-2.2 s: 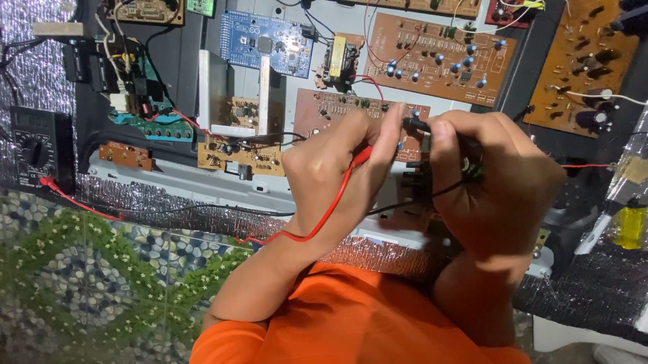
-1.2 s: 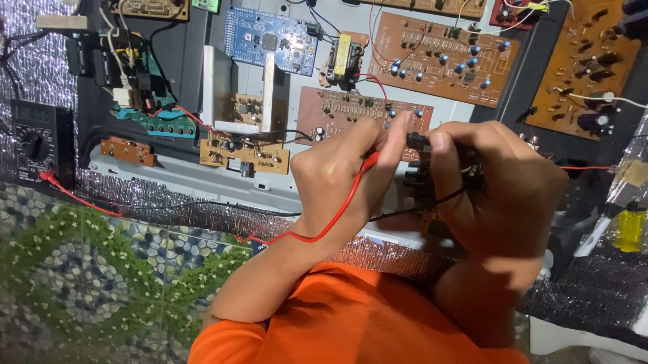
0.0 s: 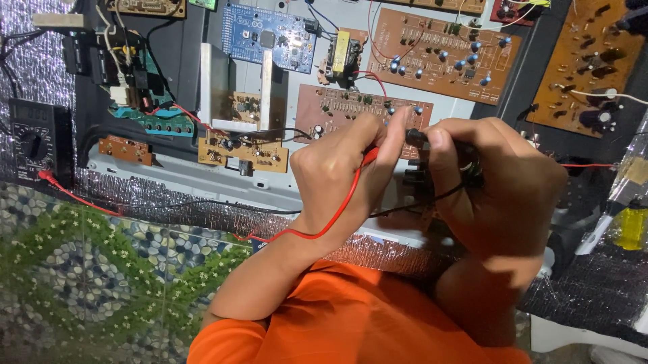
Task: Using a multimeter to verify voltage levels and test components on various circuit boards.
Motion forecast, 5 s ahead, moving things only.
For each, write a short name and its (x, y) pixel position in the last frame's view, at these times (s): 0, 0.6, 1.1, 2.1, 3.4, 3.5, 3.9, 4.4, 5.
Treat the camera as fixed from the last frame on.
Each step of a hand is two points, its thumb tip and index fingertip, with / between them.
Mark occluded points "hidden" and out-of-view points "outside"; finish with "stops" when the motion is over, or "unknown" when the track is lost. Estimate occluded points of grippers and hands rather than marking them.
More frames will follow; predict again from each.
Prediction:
red multimeter probe: (372, 155) (374, 155) (380, 153) (379, 150) (382, 124) (382, 124) (381, 122) (362, 162) (349, 175)
black multimeter probe: (421, 139) (430, 138) (428, 141) (426, 152) (434, 115) (434, 115) (433, 115) (432, 132) (410, 163)
left hand: (398, 113)/(374, 155) (402, 115)/(381, 157) (406, 117)/(385, 153) (406, 111)/(383, 150) (407, 79)/(387, 122) (407, 77)/(388, 121) (407, 77)/(389, 121) (399, 109)/(377, 155) (374, 131)/(354, 171)
right hand: (439, 129)/(437, 130) (446, 130)/(454, 130) (445, 132)/(448, 129) (440, 139)/(444, 136) (457, 106)/(456, 108) (456, 107)/(457, 107) (456, 108)/(455, 108) (463, 133)/(459, 141) (428, 150)/(427, 151)

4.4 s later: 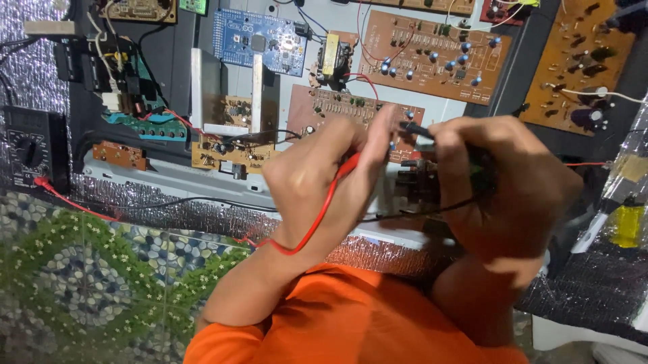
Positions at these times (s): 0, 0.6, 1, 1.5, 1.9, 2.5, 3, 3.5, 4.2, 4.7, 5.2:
red multimeter probe: (351, 163) (340, 175) (337, 178) (337, 176) (325, 179) (329, 168) (339, 163) (340, 161) (344, 160) (342, 162) (332, 169)
black multimeter probe: (422, 131) (402, 162) (400, 162) (400, 162) (394, 163) (396, 144) (397, 143) (397, 141) stops
left hand: (387, 109)/(366, 155) (364, 131)/(345, 172) (364, 132)/(340, 177) (361, 137)/(339, 179) (349, 138)/(327, 181) (351, 126)/(334, 167) (358, 120)/(342, 160) (366, 116)/(346, 157) (370, 119)/(351, 157) (366, 121)/(347, 162) (363, 126)/(347, 162)
right hand: (453, 132)/(449, 140) (418, 149)/(418, 150) (415, 150)/(416, 146) (410, 151)/(413, 149) (408, 148)/(406, 147) (415, 135)/(417, 134) (413, 135)/(415, 134) (411, 132)/(413, 133) (415, 129)/(414, 131) stops

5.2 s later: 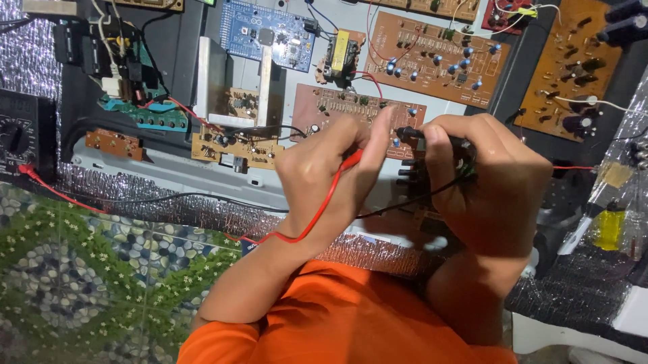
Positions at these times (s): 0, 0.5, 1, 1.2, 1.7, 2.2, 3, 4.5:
red multimeter probe: (352, 159) (323, 169) (320, 161) (323, 160) stops
black multimeter probe: (415, 133) (407, 145) (385, 142) (378, 141) (374, 142) (385, 134) (398, 159) (405, 162)
left hand: (385, 117)/(368, 152) (348, 124)/(333, 164) (346, 116)/(331, 156) (344, 118)/(333, 153) (345, 117)/(328, 159) (344, 117)/(328, 156) (340, 117)/(328, 157) (339, 116)/(329, 156)
right hand: (434, 125)/(431, 126) (436, 140)/(440, 146) (404, 137)/(400, 136) (394, 132)/(392, 135) (386, 146)/(392, 144) (413, 138)/(406, 138) (394, 173)/(367, 145) (379, 152)/(383, 124)

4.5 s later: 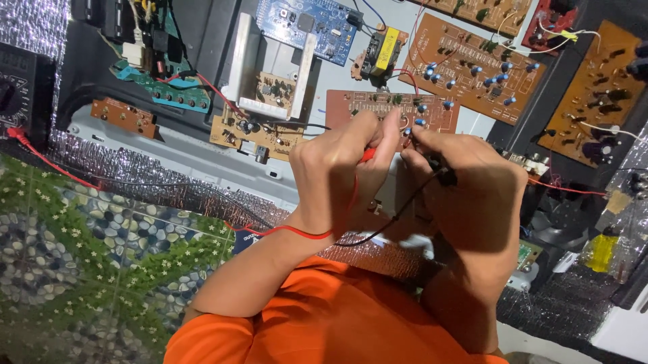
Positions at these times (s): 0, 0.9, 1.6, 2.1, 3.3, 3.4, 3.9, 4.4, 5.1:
red multimeter probe: (369, 154) (371, 153) (369, 154) (369, 152) (362, 162) (362, 159) (365, 153) (362, 152) (336, 152)
black multimeter probe: (438, 167) (454, 157) (422, 143) (414, 143) (412, 143) (412, 144) (411, 141) (410, 140) (397, 140)
left hand: (386, 113)/(371, 153) (393, 111)/(373, 153) (388, 112)/(370, 154) (385, 112)/(371, 151) (390, 124)/(369, 166) (383, 113)/(363, 155) (385, 111)/(369, 153) (384, 110)/(368, 148) (364, 107)/(347, 144)
right hand: (411, 154)/(421, 126) (459, 163)/(440, 131) (436, 145)/(435, 149) (425, 150)/(419, 159) (419, 156)/(415, 160) (417, 156)/(415, 161) (420, 149)/(417, 154) (418, 149)/(414, 155) (408, 153)/(409, 147)

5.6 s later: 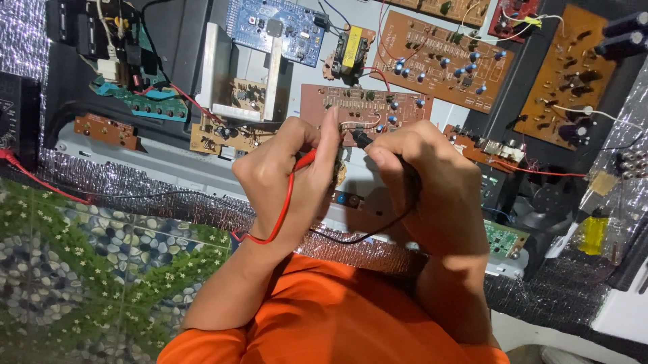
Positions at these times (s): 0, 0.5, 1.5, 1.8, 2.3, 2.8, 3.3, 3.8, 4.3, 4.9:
red multimeter probe: (307, 159) (305, 166) (304, 161) (303, 169) (294, 164) (300, 160) (293, 164) (295, 159) (296, 164) (317, 209)
black multimeter probe: (363, 141) (363, 139) (359, 140) (359, 140) (357, 140) (355, 140) (354, 139) (352, 141) (363, 145) (412, 201)
left hand: (330, 114)/(314, 151) (331, 120)/(316, 154) (327, 116)/(314, 155) (329, 119)/(316, 157) (318, 116)/(305, 154) (323, 115)/(310, 152) (318, 116)/(305, 153) (318, 112)/(306, 149) (314, 116)/(303, 157) (333, 160)/(323, 194)
right hand: (374, 156)/(374, 145) (372, 155)/(375, 146) (371, 155)/(375, 148) (371, 155)/(374, 147) (370, 156)/(373, 147) (364, 157)/(366, 147) (362, 156)/(368, 150) (354, 163)/(364, 153) (367, 165)/(366, 158) (396, 233)/(405, 218)

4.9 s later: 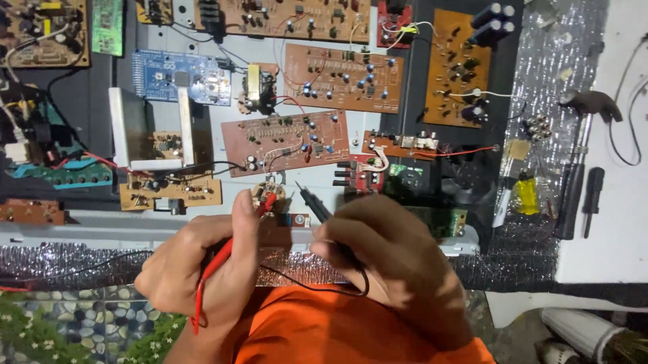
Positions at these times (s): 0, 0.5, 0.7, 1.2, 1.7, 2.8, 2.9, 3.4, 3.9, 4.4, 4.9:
red multimeter probe: (235, 243) (284, 266) (287, 262) (296, 270) (294, 265) (309, 309) (311, 298) (343, 241) (346, 237) (351, 225) (353, 222)
black multimeter probe: (322, 213) (380, 247) (391, 246) (391, 261) (411, 243) (516, 251) (479, 249) (431, 205) (411, 209) stops
left hand: (243, 194)/(238, 227) (300, 224)/(294, 255) (304, 217)/(295, 251) (311, 226)/(304, 255) (309, 219)/(303, 251) (331, 255)/(329, 297) (337, 249)/(321, 289) (373, 195)/(355, 243) (378, 192)/(358, 241) (379, 181)/(359, 234) (381, 178)/(359, 229)
right hand: (315, 247)/(318, 232) (376, 277)/(382, 267) (389, 278)/(393, 268) (383, 284)/(391, 276) (406, 265)/(410, 255) (497, 242)/(503, 251) (470, 232)/(482, 241) (442, 224)/(429, 208) (419, 218)/(418, 210) stops

